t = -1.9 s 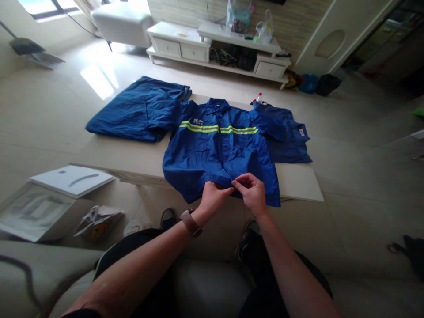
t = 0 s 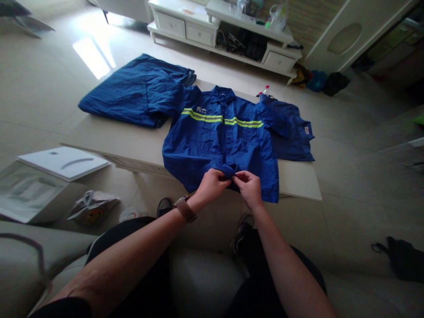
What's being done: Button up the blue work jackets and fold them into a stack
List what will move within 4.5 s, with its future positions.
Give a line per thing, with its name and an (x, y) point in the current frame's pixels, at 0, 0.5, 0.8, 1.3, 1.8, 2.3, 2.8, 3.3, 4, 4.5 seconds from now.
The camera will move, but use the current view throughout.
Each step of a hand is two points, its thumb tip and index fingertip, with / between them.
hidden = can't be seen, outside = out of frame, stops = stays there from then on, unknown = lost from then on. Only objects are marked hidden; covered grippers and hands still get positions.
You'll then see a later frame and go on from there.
left hand: (229, 182)/(227, 188) (226, 191)/(224, 191) (244, 218)/(245, 223) (225, 183)/(228, 179) (232, 176)/(230, 176) (226, 177)/(227, 179) (228, 179)/(230, 184) (215, 179)/(217, 177) (225, 175)/(227, 175) (222, 176)/(226, 177)
right hand: (231, 176)/(234, 177) (235, 178)/(240, 185) (232, 188)/(233, 182) (239, 183)/(232, 169) (227, 182)/(230, 171) (235, 179)/(232, 178) (226, 185)/(230, 180) (237, 182)/(233, 180) (234, 181)/(231, 178) (229, 180)/(228, 177)

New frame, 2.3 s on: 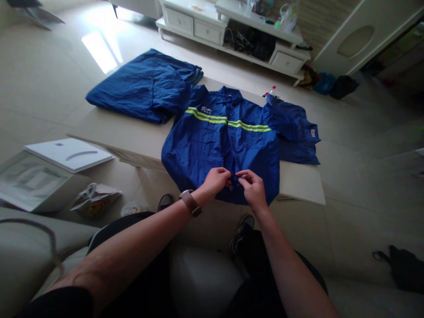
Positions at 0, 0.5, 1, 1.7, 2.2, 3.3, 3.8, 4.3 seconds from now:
left hand: (231, 175)/(232, 178) (232, 178)/(234, 183) (219, 177)/(220, 175) (229, 174)/(231, 174) (226, 174)/(230, 176) (233, 176)/(233, 174) (237, 174)/(235, 172) (236, 174)/(235, 173)
right hand: (239, 178)/(236, 177) (230, 184)/(234, 179) (241, 182)/(237, 179) (238, 180)/(235, 177) (234, 178)/(232, 176) (235, 179)/(234, 178) (237, 176)/(237, 174) (238, 174)/(238, 175)

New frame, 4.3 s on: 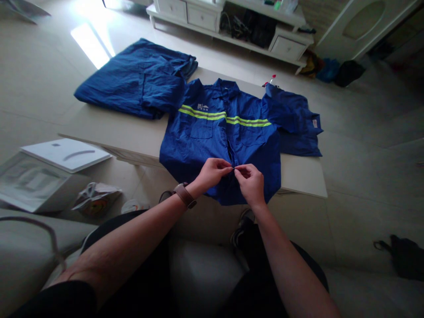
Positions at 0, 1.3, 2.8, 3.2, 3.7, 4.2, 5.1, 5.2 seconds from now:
blue work jacket with yellow reflective stripes: (226, 138) (224, 143) (223, 147) (224, 148) (224, 148) (225, 148) stops
left hand: (233, 169)/(232, 169) (221, 194)/(223, 186) (217, 170)/(216, 167) (219, 171)/(215, 173) (221, 167)/(221, 169) (224, 166)/(225, 168) (226, 170)/(229, 170) (226, 170)/(229, 170)

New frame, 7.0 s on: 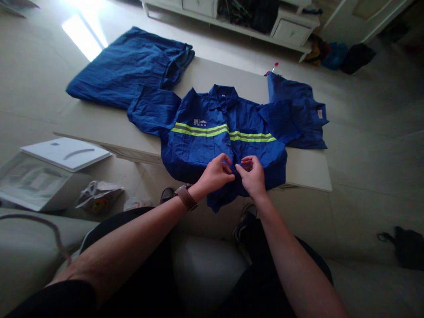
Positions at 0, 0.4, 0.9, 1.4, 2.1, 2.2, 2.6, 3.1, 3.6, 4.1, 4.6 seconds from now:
blue work jacket with yellow reflective stripes: (228, 147) (226, 149) (223, 153) (224, 154) (225, 153) (225, 154) (227, 153) stops
left hand: (233, 178)/(231, 166) (225, 168)/(225, 168) (232, 167)/(228, 171) (229, 176)/(233, 180) (222, 164)/(222, 161) (222, 162)/(221, 162) (223, 159)/(225, 160) (225, 161)/(227, 162) (224, 162)/(229, 164) (232, 163)/(230, 164) (229, 163)/(230, 165)
right hand: (237, 164)/(243, 161) (244, 169)/(241, 164) (240, 170)/(235, 171) (231, 165)/(235, 166) (235, 169)/(232, 169) (234, 169)/(232, 168) (237, 165)/(235, 162) (236, 166)/(233, 161) (232, 164)/(230, 164) stops

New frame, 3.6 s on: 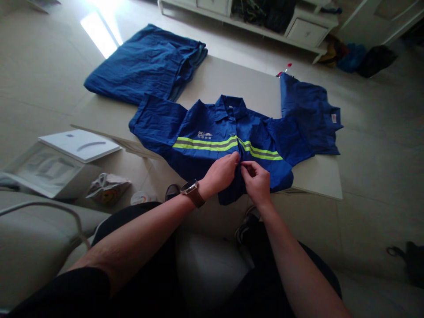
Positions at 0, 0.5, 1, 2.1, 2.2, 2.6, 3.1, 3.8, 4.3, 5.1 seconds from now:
left hand: (234, 163)/(238, 166) (241, 165)/(239, 166) (239, 165)/(239, 167) (241, 165)/(239, 167) (242, 164)/(240, 166) (242, 162)/(239, 164) (241, 162)/(238, 162) (239, 167)/(242, 164) (242, 166)/(242, 163) (243, 164)/(238, 164)

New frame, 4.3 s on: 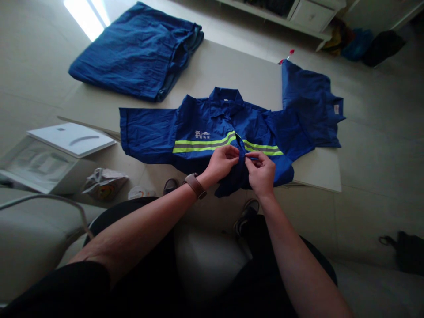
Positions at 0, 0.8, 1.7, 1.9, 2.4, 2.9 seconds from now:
left hand: (240, 160)/(240, 156) (241, 157)/(236, 158) (240, 160)/(238, 150) (239, 160)/(237, 150) (241, 156)/(236, 150) (237, 158)/(231, 152)

